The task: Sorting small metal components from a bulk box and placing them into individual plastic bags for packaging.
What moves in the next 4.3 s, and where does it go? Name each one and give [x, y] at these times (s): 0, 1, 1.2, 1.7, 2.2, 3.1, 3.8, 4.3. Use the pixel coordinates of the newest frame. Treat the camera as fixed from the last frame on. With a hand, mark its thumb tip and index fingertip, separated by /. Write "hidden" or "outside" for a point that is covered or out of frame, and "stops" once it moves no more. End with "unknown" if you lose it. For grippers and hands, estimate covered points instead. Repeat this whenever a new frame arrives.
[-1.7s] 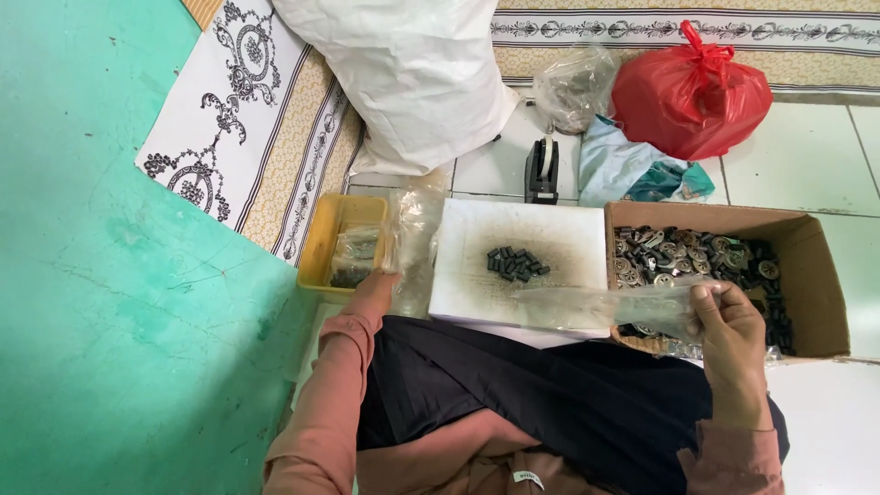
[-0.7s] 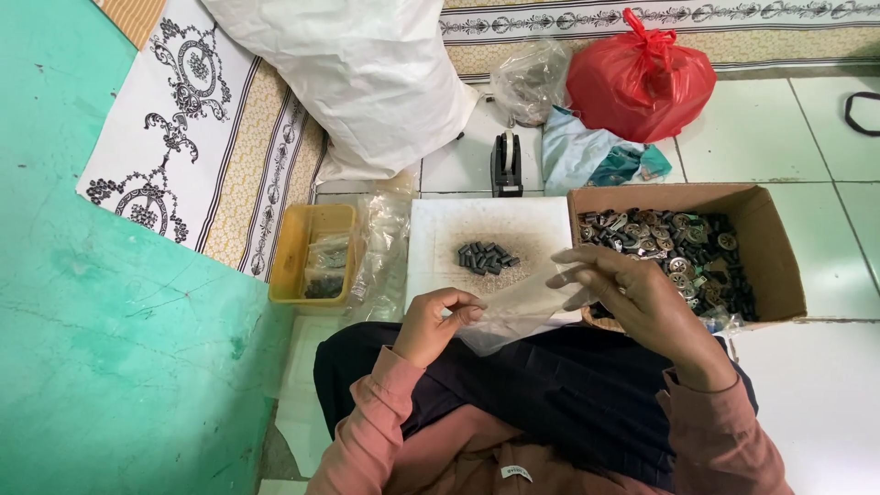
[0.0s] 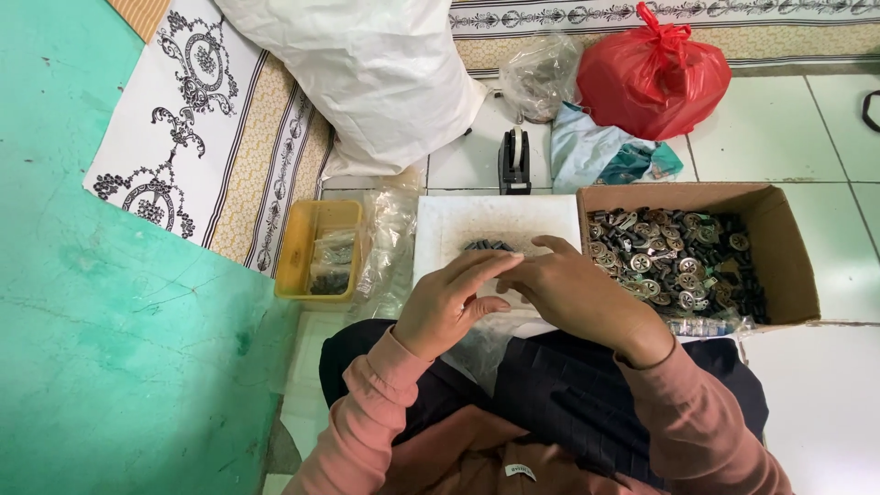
clear plastic bag: [484, 337] [439, 258] [440, 256] [458, 259] [466, 264] [459, 274] [431, 246] [440, 240]
bunch of small dark metal components: [487, 247] [486, 252] [489, 251] [500, 250] [504, 254] hidden [484, 261] [491, 254]
left hand: [513, 297]/[518, 249] [405, 240]/[424, 246] [405, 238]/[424, 245] [431, 246]/[444, 253] [447, 252]/[457, 260] [455, 252]/[463, 260] [415, 242]/[434, 245] [428, 240]/[446, 242]
right hand: [514, 287]/[504, 286] [483, 273]/[500, 241] [498, 270]/[508, 248] [518, 268]/[522, 260] [549, 255]/[548, 245] [481, 244]/[455, 234] [476, 287]/[477, 243] [497, 269]/[491, 251]

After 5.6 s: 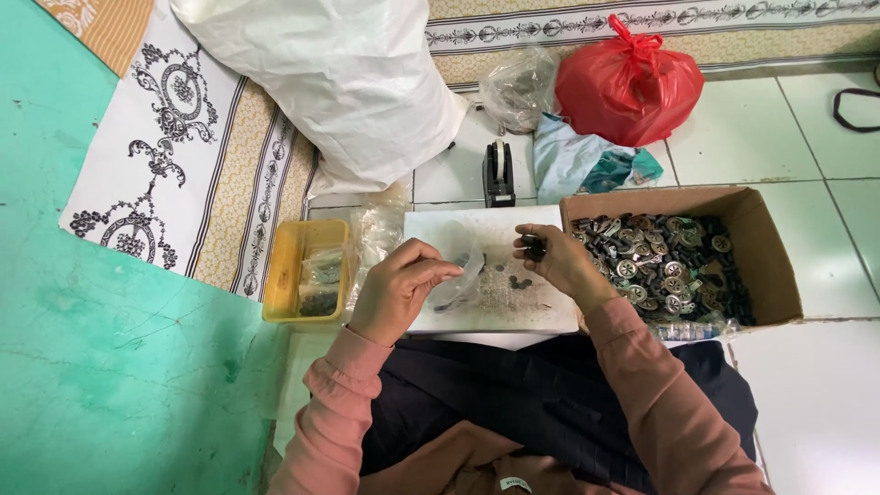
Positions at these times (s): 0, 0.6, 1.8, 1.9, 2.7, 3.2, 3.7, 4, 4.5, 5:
clear plastic bag: [458, 278] [457, 289] [431, 264] [437, 265] [459, 263] [473, 282] [475, 287] [476, 287] [480, 282] [463, 264]
bunch of small dark metal components: [529, 247] [461, 248] hidden hidden [528, 259] [511, 207] [494, 206] [491, 217] [481, 289] [462, 295]
left hand: [446, 265]/[462, 271] [456, 272]/[466, 278] [417, 269]/[436, 273] [423, 269]/[443, 274] [448, 264]/[462, 269] [474, 269]/[482, 278] [473, 269]/[495, 277] [467, 267]/[497, 279] [468, 266]/[496, 278] [439, 261]/[474, 267]
right hand: [537, 227]/[519, 230] [464, 256]/[445, 242] [468, 285]/[477, 274] [470, 284]/[481, 275] [544, 235]/[523, 236] [534, 147]/[511, 187] [511, 159]/[491, 199] [507, 169]/[489, 205] [487, 188]/[462, 220] [517, 271]/[538, 239]

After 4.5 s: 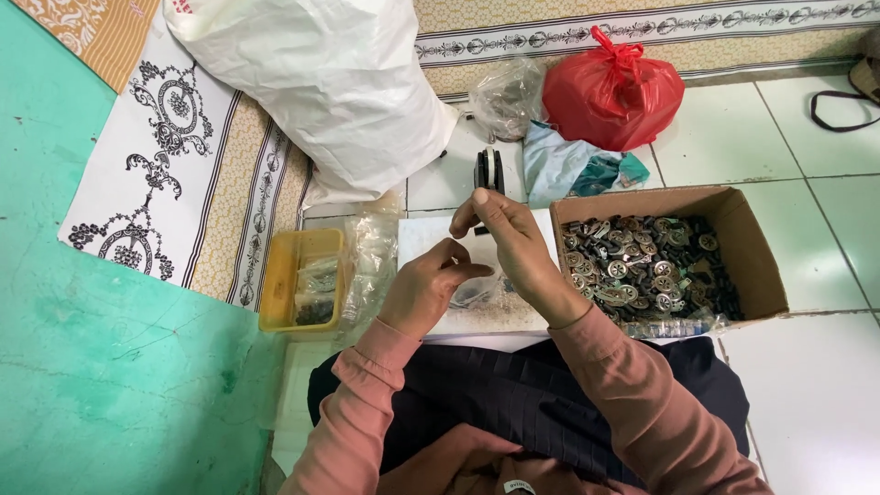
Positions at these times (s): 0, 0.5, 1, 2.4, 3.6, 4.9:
clear plastic bag: [476, 282] [459, 264] [433, 263] [494, 271] [498, 273] [489, 291]
bunch of small dark metal components: [477, 289] [459, 293] [435, 294] [490, 299] [493, 302] [485, 304]
left hand: [464, 266]/[491, 277] [436, 262]/[470, 267] [412, 258]/[442, 257] [482, 270]/[506, 271] [487, 275]/[511, 279] [487, 274]/[509, 285]
right hand: [481, 189]/[457, 221] [511, 272]/[530, 241] [478, 304]/[461, 289] [530, 301]/[525, 283] [525, 291]/[524, 286] [505, 253]/[488, 252]

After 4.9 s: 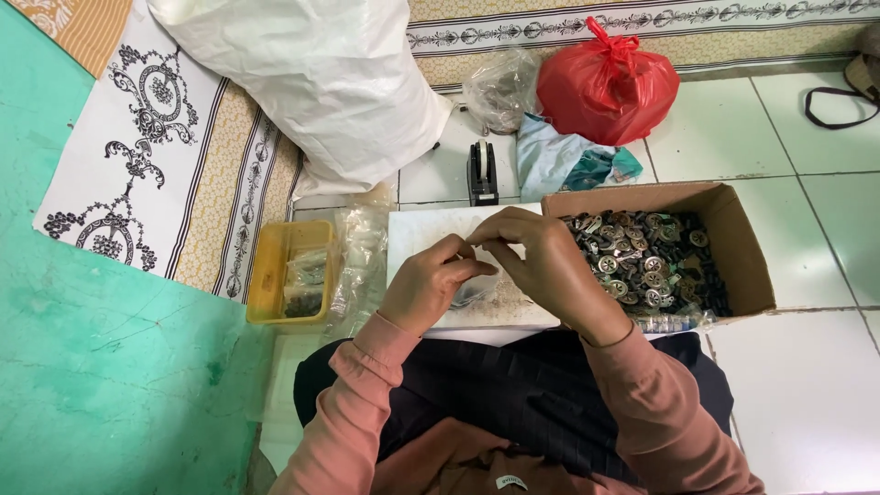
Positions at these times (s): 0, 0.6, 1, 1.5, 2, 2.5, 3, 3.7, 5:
clear plastic bag: [474, 281] [475, 262] [477, 261] [477, 261] [478, 268] [472, 281] [464, 286] [506, 280] [502, 268]
bunch of small dark metal components: [470, 293] [471, 290] [476, 289] [475, 290] [473, 293] [467, 295] [463, 298] [475, 322] [504, 302]
left hand: [473, 263]/[494, 274] [468, 260]/[491, 268] [470, 261]/[494, 270] [470, 264]/[493, 272] [469, 268]/[491, 275] [471, 268]/[489, 277] [461, 265]/[482, 267] [480, 320]/[481, 303] [493, 284]/[468, 258]
right hand: [490, 241]/[473, 241] [525, 281]/[510, 255] [532, 288]/[524, 288] [528, 290]/[523, 290] [536, 265]/[525, 264] [482, 234]/[474, 232] [479, 283]/[485, 270] [543, 230]/[580, 223] [528, 278]/[532, 251]

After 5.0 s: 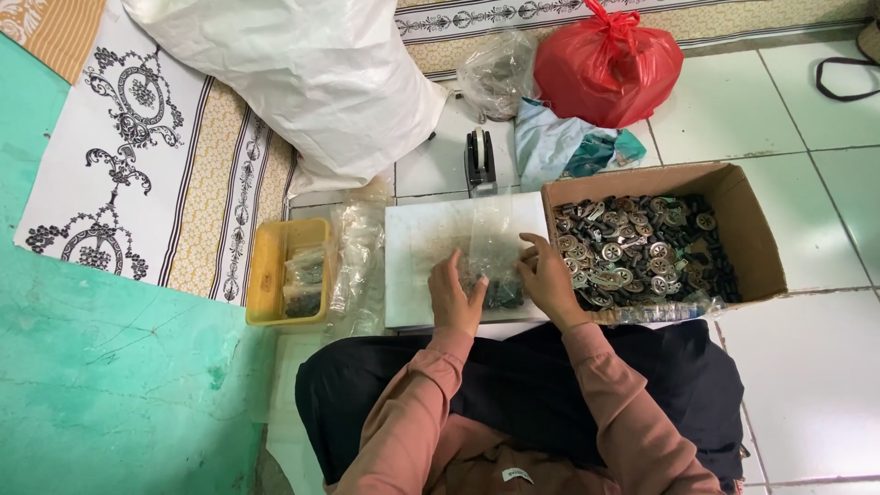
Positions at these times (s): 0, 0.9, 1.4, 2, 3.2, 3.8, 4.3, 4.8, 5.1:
left hand: [484, 274]/[458, 248] [501, 315]/[508, 273] [501, 315]/[509, 272] [504, 319]/[501, 279] [473, 234]/[470, 231] [494, 235]/[486, 222] [472, 229]/[480, 226] [499, 248]/[496, 225] [493, 257]/[496, 251]
right hand: [520, 266]/[524, 239] [508, 190]/[514, 168] [490, 183]/[492, 182] [489, 275]/[469, 241] [505, 238]/[511, 221] [510, 233]/[512, 217] [523, 225]/[512, 221] [522, 241]/[514, 226] [534, 227]/[516, 230]

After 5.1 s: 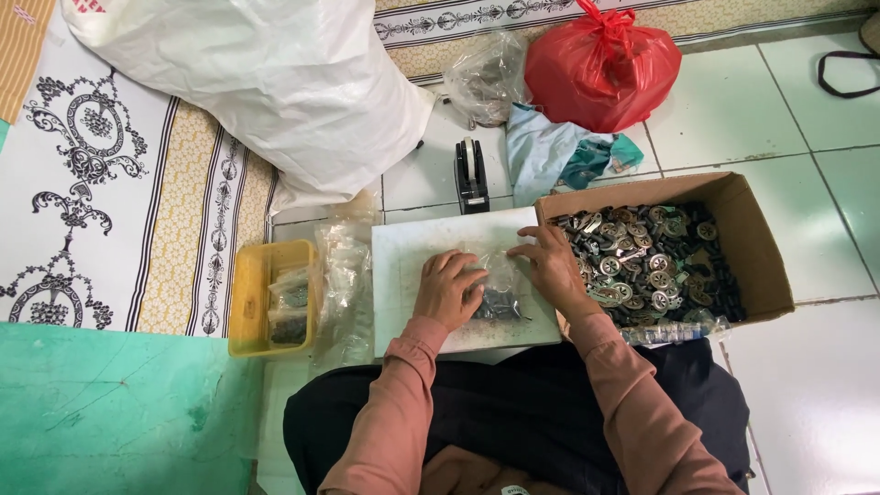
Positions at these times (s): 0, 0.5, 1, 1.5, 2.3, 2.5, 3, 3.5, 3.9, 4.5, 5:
clear plastic bag: [498, 286] [499, 280] [490, 283] [490, 290] [489, 302] [491, 303] [489, 304] [485, 314] [484, 315] [473, 305] [481, 298]
bunch of small dark metal components: [496, 304] [502, 298] [489, 300] [490, 301] [489, 306] [491, 307] [489, 311] [487, 326] [486, 327] [475, 313] [483, 305]
left hand: [483, 283]/[486, 275] [486, 294]/[490, 269] [476, 266]/[466, 234] [478, 271]/[470, 272] [471, 284]/[473, 286] [473, 290]/[471, 297] [478, 294]/[476, 289] [483, 304]/[472, 295] [483, 301]/[473, 295] [460, 289]/[455, 278] [468, 304]/[471, 294]
right hand: [526, 250]/[507, 255] [516, 248]/[511, 233] [507, 263]/[505, 256] [506, 275]/[510, 253] [512, 288]/[505, 291] [508, 292]/[512, 292] [502, 300]/[505, 288] [491, 300]/[496, 297] [490, 301]/[496, 300] [489, 303]/[483, 289] [489, 291]/[488, 288]

